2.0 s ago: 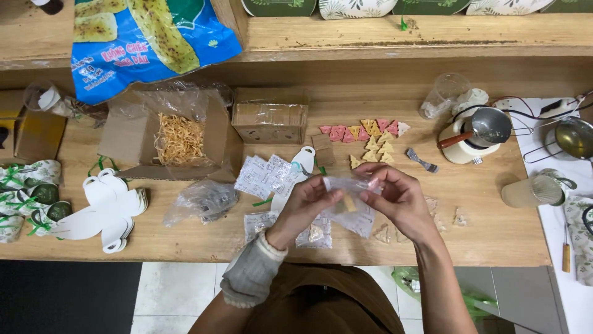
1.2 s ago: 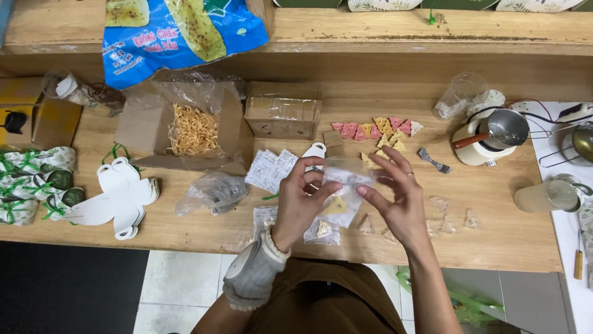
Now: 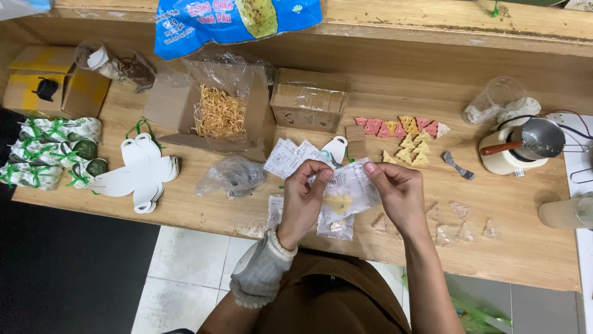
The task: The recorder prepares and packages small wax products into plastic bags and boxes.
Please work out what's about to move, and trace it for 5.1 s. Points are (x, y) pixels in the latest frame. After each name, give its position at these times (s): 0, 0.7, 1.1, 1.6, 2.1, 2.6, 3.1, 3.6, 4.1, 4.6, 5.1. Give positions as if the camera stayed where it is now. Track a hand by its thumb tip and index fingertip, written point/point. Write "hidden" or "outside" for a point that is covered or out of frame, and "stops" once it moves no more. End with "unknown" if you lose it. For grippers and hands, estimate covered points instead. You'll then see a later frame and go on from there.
printed plastic bag with yellow wax triangle: (347, 193) (315, 201) (344, 222) stops
small printed plastic bag: (310, 155) (310, 155) (310, 155) (315, 169) (359, 187) (366, 189) (399, 201) (395, 195) (385, 211) (397, 228) (391, 196)
left hand: (332, 174)/(333, 175) (316, 188)/(313, 189) (309, 184)/(298, 174) (302, 165)/(300, 162) (341, 192)/(345, 183) (347, 191)/(353, 186) (385, 211)/(378, 194) (365, 199)/(358, 193) (352, 194)/(354, 187) (391, 211)/(377, 165) (368, 224)/(350, 177)
right hand: (369, 168)/(363, 170) (335, 193)/(334, 196) (362, 214)/(360, 213) (375, 215)/(372, 211) (356, 192)/(354, 184) (357, 188)/(358, 184) (394, 191)/(383, 186) (377, 189)/(381, 184) (398, 209)/(391, 173) (375, 208)/(370, 205) (389, 185)/(378, 181)

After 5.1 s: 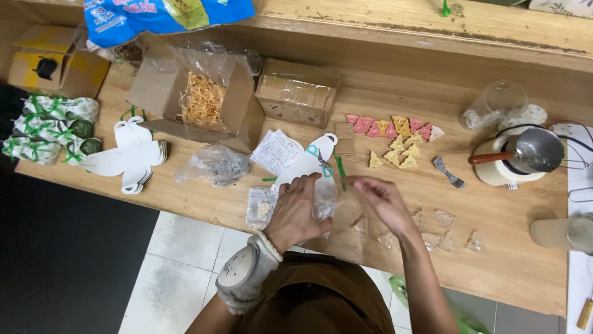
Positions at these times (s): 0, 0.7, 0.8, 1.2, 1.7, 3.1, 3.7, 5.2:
small printed plastic bag: (324, 199) (294, 213) (303, 205) (331, 218) (301, 204) (237, 194) (287, 207) (263, 225)
small printed plastic bag: (274, 152) (274, 152) (274, 152) (274, 152) (274, 152) (274, 152) (274, 152) (318, 134)
yellow cheese-shaped wax triangle: (375, 161) (358, 169) (345, 189) (344, 200) hidden (308, 195) (310, 215) (313, 213)
left hand: (329, 224)/(316, 175) (315, 229)/(299, 174) (323, 229)/(309, 172) (353, 230)/(350, 167) (342, 233)/(327, 145) (286, 168)/(279, 165) (277, 189)/(277, 179) (304, 137)/(306, 137)
right hand: (358, 186)/(349, 181) (365, 171)/(360, 168) (361, 182)/(350, 181) (351, 198)/(345, 201) (343, 195)/(333, 191) (337, 172)/(335, 171) (319, 199)/(321, 198) (333, 178)/(357, 158)

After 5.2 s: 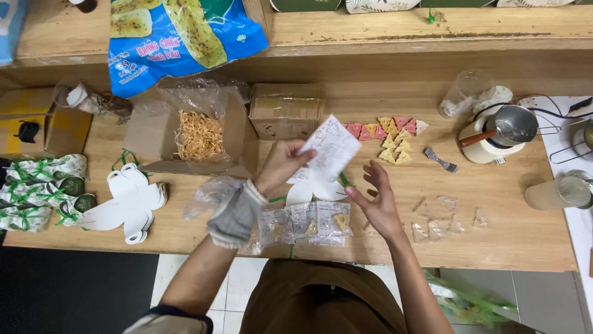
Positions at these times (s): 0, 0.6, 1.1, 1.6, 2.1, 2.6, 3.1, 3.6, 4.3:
small printed plastic bag: (329, 148) (345, 199) (355, 196) (349, 196) (350, 195) (355, 208) (344, 210) (345, 215) (370, 205)
left hand: (314, 154)/(315, 154) (333, 189)/(337, 184) (334, 194)/(340, 190) (334, 195)/(337, 189) (342, 198)/(340, 193) (322, 184)/(321, 183) (355, 216)/(354, 181) (358, 206)/(347, 166) (376, 231)/(362, 178)
right hand: (350, 187)/(368, 164) (343, 194)/(344, 187) (345, 194)/(345, 187) (347, 192)/(351, 190) (344, 194)/(346, 177) (362, 205)/(362, 192) (360, 209)/(359, 199) (364, 210)/(365, 208) (406, 181)/(401, 174)

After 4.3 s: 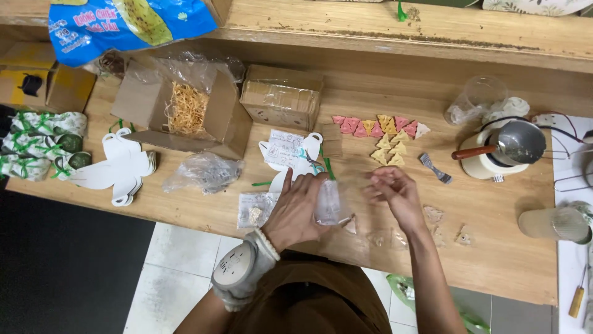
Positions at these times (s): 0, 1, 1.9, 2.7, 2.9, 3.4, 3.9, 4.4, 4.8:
small printed plastic bag: (328, 201) (350, 214) (336, 202) (313, 185) (315, 197) (264, 193) (222, 204) (234, 202) (234, 202)
small printed plastic bag: (284, 148) (284, 148) (284, 148) (284, 148) (284, 148) (284, 148) (284, 148) (280, 150) (303, 179)
yellow cheese-shaped wax triangle: (397, 161) (398, 174) (353, 193) (342, 201) (340, 203) (312, 192) (257, 207) (264, 211) hidden
left hand: (330, 228)/(325, 173) (344, 233)/(328, 174) (344, 221)/(335, 159) (359, 212)/(321, 142) (336, 195)/(330, 164) (295, 179)/(297, 159) (245, 182)/(245, 184) (271, 160)/(260, 171) (283, 178)/(278, 179)
right hand: (377, 182)/(373, 175) (409, 172)/(408, 170) (352, 203)/(350, 180) (349, 194)/(351, 189) (365, 185)/(369, 183) (337, 182)/(338, 163) (320, 173)/(319, 176) (369, 199)/(361, 215) (376, 206)/(369, 205)

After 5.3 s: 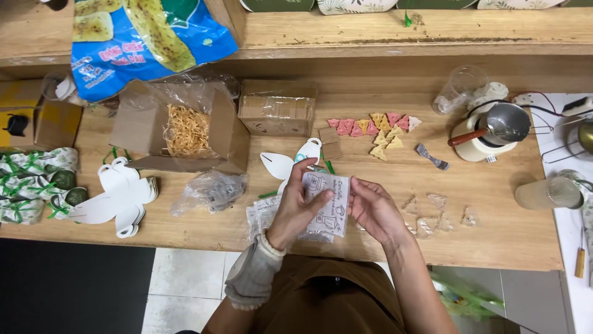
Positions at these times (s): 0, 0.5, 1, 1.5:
yellow cheese-shaped wax triangle: (378, 152) (378, 152) (378, 152) (361, 159)
left hand: (332, 193)/(318, 162) (333, 188)/(325, 171) (314, 186)/(316, 189) (299, 191)/(297, 189)
right hand: (353, 183)/(341, 184) (355, 187)/(355, 188) (373, 164)/(379, 160) (364, 169)/(365, 165)

